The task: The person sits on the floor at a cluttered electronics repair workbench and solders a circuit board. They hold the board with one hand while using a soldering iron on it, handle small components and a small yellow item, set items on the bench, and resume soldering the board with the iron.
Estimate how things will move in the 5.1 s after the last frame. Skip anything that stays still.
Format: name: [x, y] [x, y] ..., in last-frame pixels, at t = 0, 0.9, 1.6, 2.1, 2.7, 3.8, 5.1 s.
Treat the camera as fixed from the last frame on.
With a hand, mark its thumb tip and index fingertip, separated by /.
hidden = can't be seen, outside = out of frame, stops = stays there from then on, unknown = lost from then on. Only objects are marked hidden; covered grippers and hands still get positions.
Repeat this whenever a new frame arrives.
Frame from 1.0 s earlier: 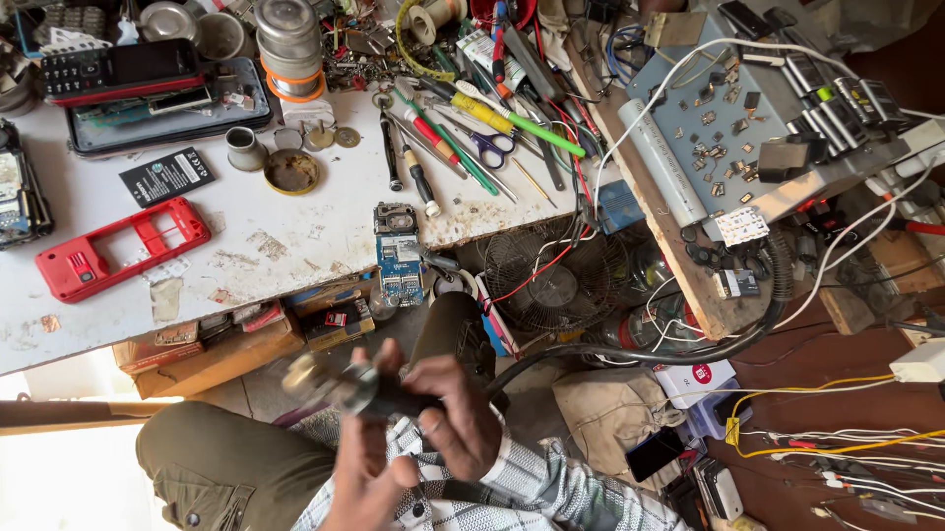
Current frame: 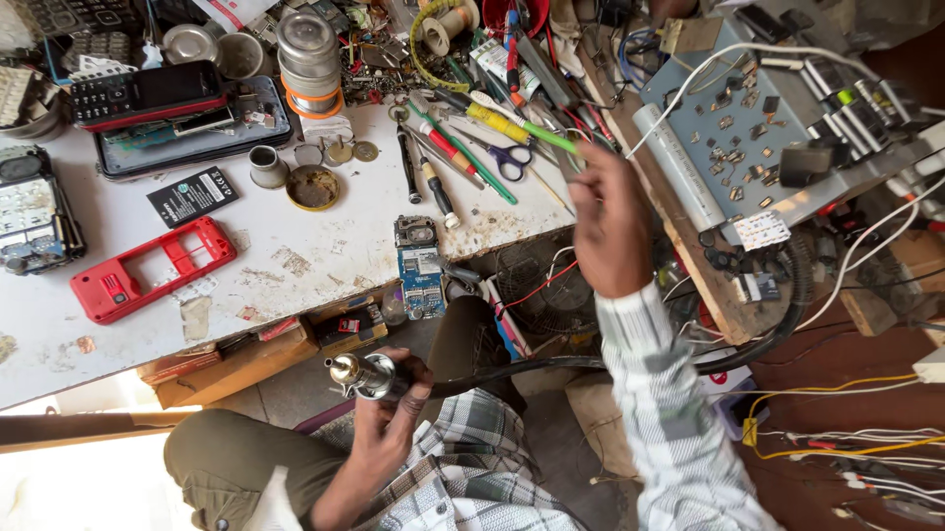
hot air gun with metal nozzle and black hose: [375, 378] [409, 371] [411, 368] [431, 346] [440, 337] [435, 335] [432, 331]
long metal tweezers: [551, 159] [530, 273] [526, 275] [531, 378] [517, 376] [485, 408] [465, 384]
left hand: [424, 390]/[407, 358] [446, 382]/[439, 366] [446, 381]/[436, 360] [457, 361]/[442, 340] [463, 354]/[453, 328] [455, 353]/[444, 323] [455, 347]/[445, 319]
right hand: [568, 196]/[576, 169] [512, 259]/[525, 259] [514, 257]/[520, 260] [515, 367]/[525, 372] [515, 370]/[514, 351] [468, 396]/[488, 404] [448, 384]/[468, 392]

